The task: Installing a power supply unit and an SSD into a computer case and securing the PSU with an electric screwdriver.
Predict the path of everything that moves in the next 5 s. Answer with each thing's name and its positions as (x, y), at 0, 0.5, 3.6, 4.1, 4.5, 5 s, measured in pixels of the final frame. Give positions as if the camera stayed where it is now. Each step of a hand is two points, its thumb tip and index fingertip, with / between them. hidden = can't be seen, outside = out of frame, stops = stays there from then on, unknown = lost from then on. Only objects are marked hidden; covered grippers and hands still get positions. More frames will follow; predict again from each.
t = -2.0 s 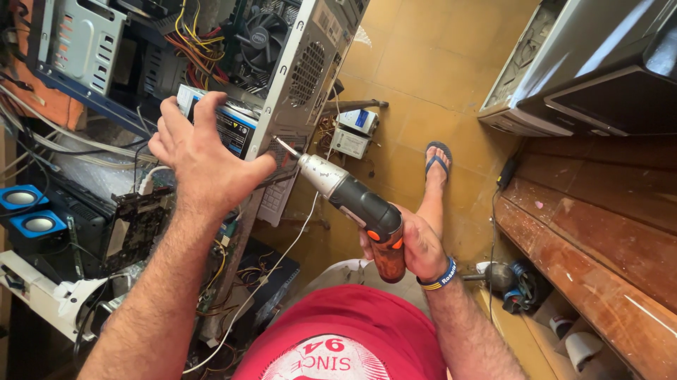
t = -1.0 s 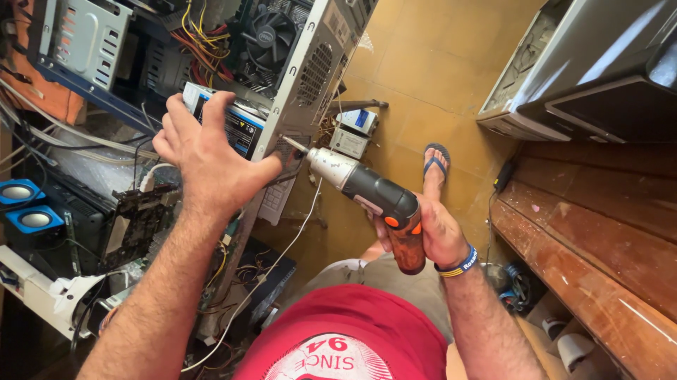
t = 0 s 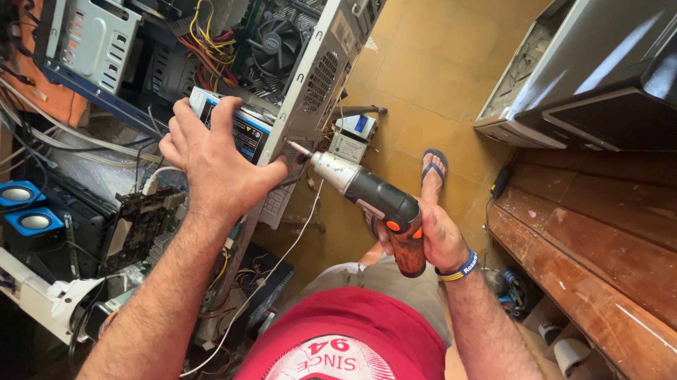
orange and black electric screwdriver: (377, 198) (371, 201) hidden hidden hidden (387, 312)
small metal screw: hidden hidden hidden (101, 178) (160, 214) (284, 253)
left hand: (284, 158)/(235, 105) (288, 156)/(235, 106) outside (87, 181)/(110, 170) (149, 220)/(164, 208) (289, 255)/(289, 250)

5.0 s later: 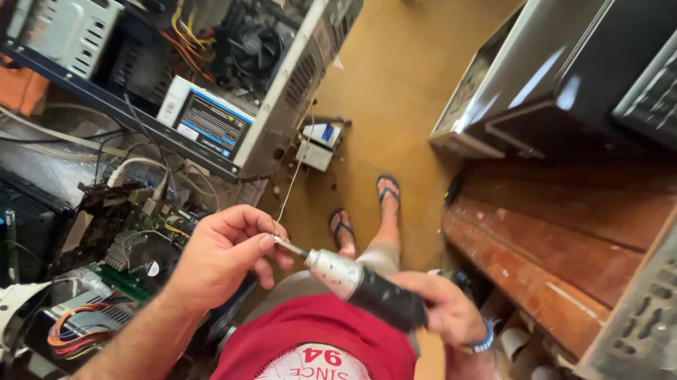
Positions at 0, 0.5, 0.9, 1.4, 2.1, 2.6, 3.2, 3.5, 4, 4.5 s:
orange and black electric screwdriver: (372, 292) (368, 241) (349, 224) (336, 220) (335, 218) (335, 216) stops
small metal screw: (275, 240) (304, 204) (289, 185) (279, 180) (276, 176) (275, 175) (273, 176) (273, 176) hidden hidden
left hand: (280, 241)/(280, 236) (305, 205)/(308, 199) (302, 201)/(303, 194) (289, 195)/(291, 187) (287, 193)/(288, 186) (288, 192)/(288, 187) (288, 192)/(288, 188) (289, 190)/(288, 187) (308, 197)/(301, 200) (307, 195)/(308, 191)
right hand: (430, 321)/(388, 286) (406, 249)/(373, 254) (386, 233)/(355, 237) (372, 229)/(342, 226) (369, 227)/(341, 223) (372, 219)/(339, 226) (371, 219)/(338, 229) (371, 219)/(338, 229) (370, 217)/(338, 227) (368, 217)/(340, 213)

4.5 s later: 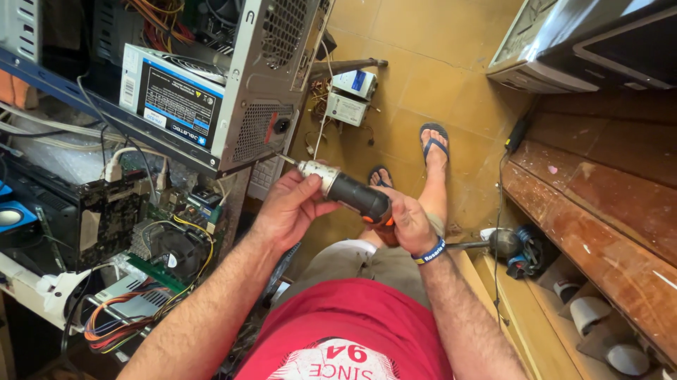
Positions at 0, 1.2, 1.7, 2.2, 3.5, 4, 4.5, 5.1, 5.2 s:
orange and black electric screwdriver: (352, 193) hidden hidden outside (381, 315) (383, 310) (375, 276) (348, 230) (348, 230)
small metal screw: hidden hidden hidden hidden (237, 257) (251, 240) (251, 212) (245, 166) (245, 166)
left hand: (318, 177)/(321, 170) outside outside outside (229, 262)/(240, 253) (242, 245)/(248, 238) (245, 227)/(257, 201) (283, 199)/(288, 184) (281, 199)/(286, 184)

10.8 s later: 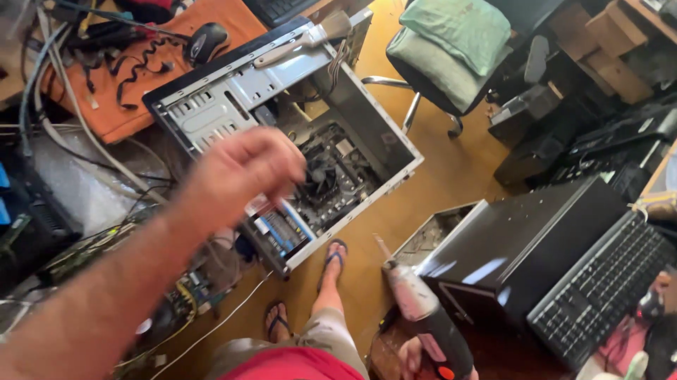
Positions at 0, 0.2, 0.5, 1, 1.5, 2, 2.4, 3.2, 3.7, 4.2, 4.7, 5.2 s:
orange and black electric screwdriver: hidden (386, 369) outside outside outside (360, 353) (342, 313) (339, 307) (340, 307) (341, 306) (339, 306) (347, 305)
small metal screw: hidden (303, 253) (283, 288) (298, 339) (313, 329) (318, 289) (312, 258) (309, 254) (307, 253) (308, 253) hidden hidden
left hand: (287, 154)/(289, 169) (299, 256)/(309, 252) (276, 294)/(295, 286) (299, 339)/(305, 338) (314, 332)/(315, 330) (327, 312)/(329, 292) (321, 285)/(320, 279) (316, 279)/(315, 272) stops

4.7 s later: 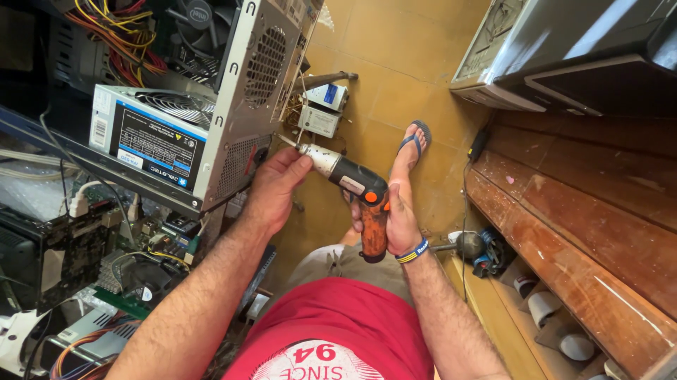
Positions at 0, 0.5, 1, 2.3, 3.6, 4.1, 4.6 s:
orange and black electric screwdriver: (354, 178) (354, 177) (355, 177) outside hidden outside outside
left hand: (310, 160)/(308, 152) (308, 160)/(306, 153) (308, 159)/(305, 150) (251, 174)/(246, 136) outside outside outside
right hand: (396, 183)/(350, 180) (397, 178)/(393, 137) (392, 173)/(391, 138) outside unknown

